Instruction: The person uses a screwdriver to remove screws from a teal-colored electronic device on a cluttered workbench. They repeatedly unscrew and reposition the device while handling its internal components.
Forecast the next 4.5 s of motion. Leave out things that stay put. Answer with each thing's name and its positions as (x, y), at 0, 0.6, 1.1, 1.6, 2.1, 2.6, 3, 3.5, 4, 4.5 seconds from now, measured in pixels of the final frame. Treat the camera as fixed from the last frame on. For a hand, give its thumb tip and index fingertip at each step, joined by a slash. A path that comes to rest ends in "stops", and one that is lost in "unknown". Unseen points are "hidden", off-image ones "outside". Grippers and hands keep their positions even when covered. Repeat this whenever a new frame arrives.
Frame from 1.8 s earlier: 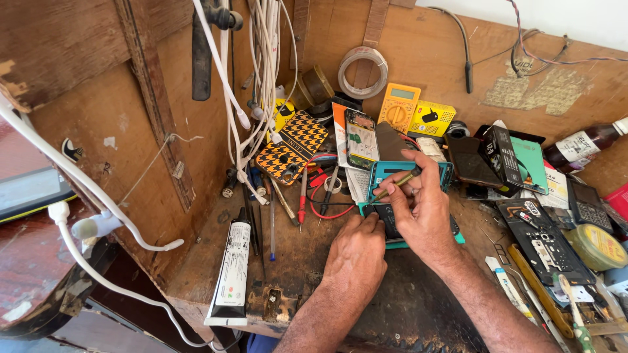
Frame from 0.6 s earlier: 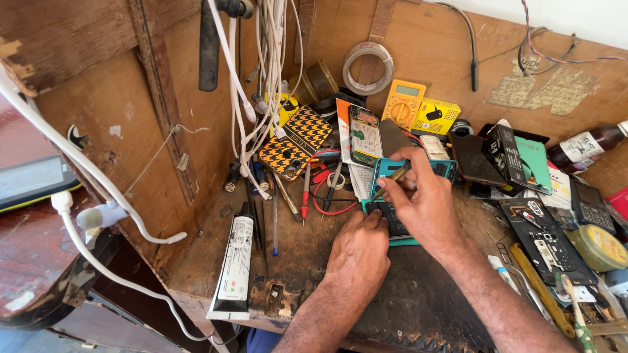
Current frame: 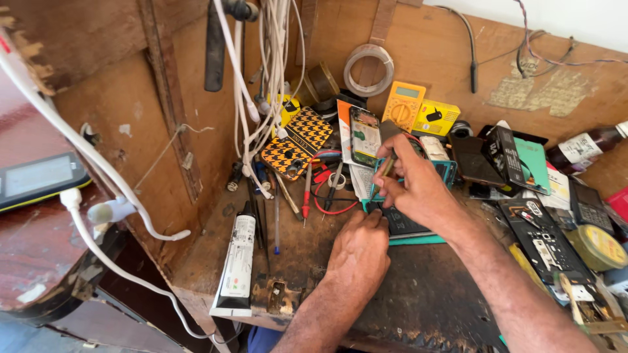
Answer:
brass precision screwdriver: (382, 174) (387, 171) (389, 171) (388, 170) (390, 170) (388, 172) (389, 172) (388, 171) (388, 173) (468, 157)
right hand: (376, 181)/(381, 159) (376, 180)/(383, 157) (371, 178)/(387, 156) (380, 182)/(383, 156) (373, 180)/(386, 156) (376, 182)/(384, 155) (377, 183)/(386, 156) (376, 180)/(388, 157) (371, 179)/(387, 155) (460, 154)/(481, 134)

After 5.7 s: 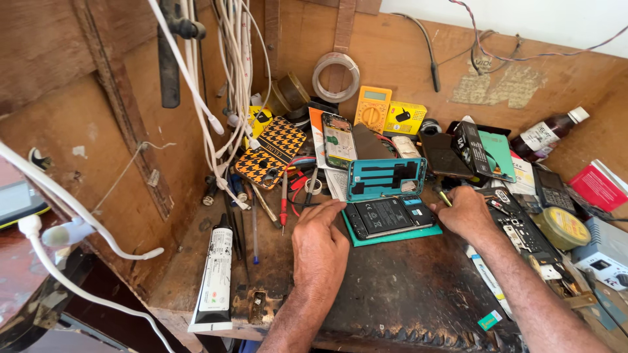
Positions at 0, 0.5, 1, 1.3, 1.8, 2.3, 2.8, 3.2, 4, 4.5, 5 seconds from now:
brass precision screwdriver: (444, 198) (436, 184) (377, 204) (368, 208) (364, 210) (371, 209) (380, 194) (385, 187) (383, 199) (382, 199) (376, 191)
left hand: (327, 224)/(338, 204) (327, 225)/(340, 205) (326, 226)/(338, 206) (328, 225)/(339, 206) (328, 225)/(339, 207) (328, 225)/(340, 208) (331, 226)/(340, 204) (369, 244)/(340, 196) stops
right hand: (430, 207)/(445, 209) (421, 188)/(428, 196) (366, 212)/(370, 211) (358, 217)/(364, 216) (354, 220)/(360, 216) (357, 218)/(362, 218) (370, 204)/(370, 204) (383, 190)/(382, 182) (379, 198)/(385, 175) (378, 198)/(384, 176) (363, 202)/(366, 181)

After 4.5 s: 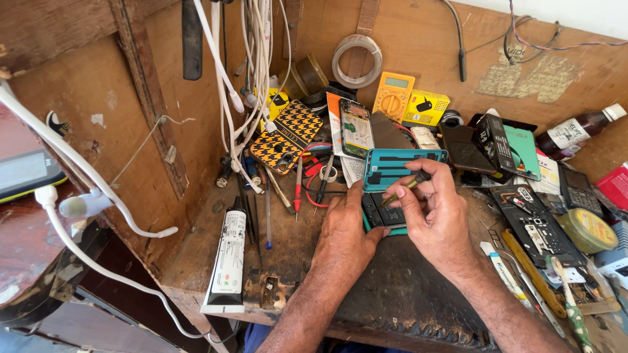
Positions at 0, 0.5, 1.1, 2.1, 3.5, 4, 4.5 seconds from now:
brass precision screwdriver: (403, 189) (398, 180) (396, 179) (396, 178) (394, 181) (389, 178) (390, 176)
right hand: (399, 188)/(408, 165) (383, 192)/(387, 170) (380, 193)/(386, 172) (380, 189)/(391, 168) (381, 193)/(389, 177) (380, 191)/(386, 174) (380, 190)/(386, 171)

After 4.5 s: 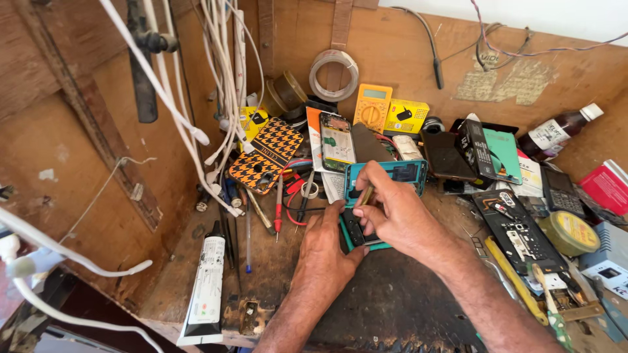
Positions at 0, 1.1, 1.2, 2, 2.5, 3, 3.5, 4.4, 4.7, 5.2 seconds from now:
brass precision screwdriver: (365, 196) (386, 192) (381, 192) (372, 185) (447, 169) (468, 196) (446, 201) (433, 184) (389, 201) (365, 210)
right hand: (357, 210)/(360, 192) (382, 193)/(385, 167) (378, 195)/(382, 168) (367, 191)/(369, 164) (439, 167)/(446, 152) (453, 199)/(459, 195) (432, 207)/(435, 205) (423, 187)/(432, 191) (375, 206)/(385, 209) (356, 217)/(362, 213)

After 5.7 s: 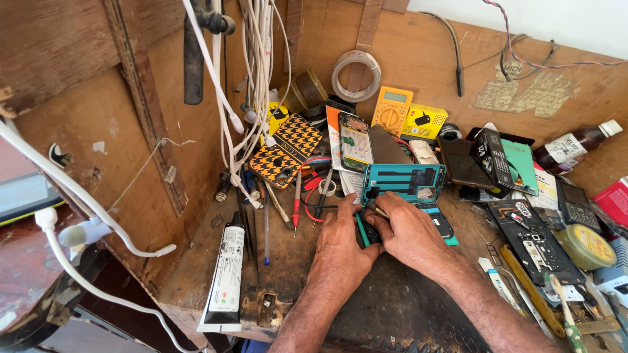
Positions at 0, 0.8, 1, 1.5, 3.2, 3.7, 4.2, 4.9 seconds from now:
brass precision screwdriver: (380, 211) (391, 207) (411, 191) (420, 195) (408, 201) (407, 202) (406, 202) (396, 194)
right hand: (370, 218)/(375, 210) (379, 211)/(381, 211) (395, 194)/(392, 197) (411, 195)/(419, 177) (399, 201)/(423, 175) unknown

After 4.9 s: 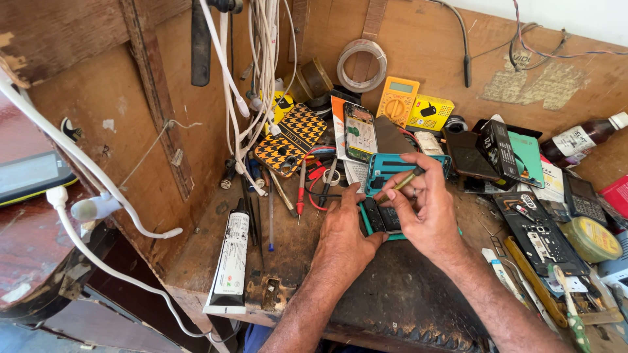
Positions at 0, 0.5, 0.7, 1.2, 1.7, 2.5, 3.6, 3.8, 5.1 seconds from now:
brass precision screwdriver: (401, 183) (399, 182) (399, 182) (396, 175) (394, 172) (394, 175) (393, 175) (390, 173) (391, 178)
right hand: (391, 194)/(404, 159) (385, 190)/(400, 158) (381, 189)/(401, 168) (379, 186)/(390, 165) (377, 187)/(386, 164) (375, 187)/(384, 165) (375, 186)/(381, 165) (370, 185)/(383, 169) (376, 189)/(387, 169)

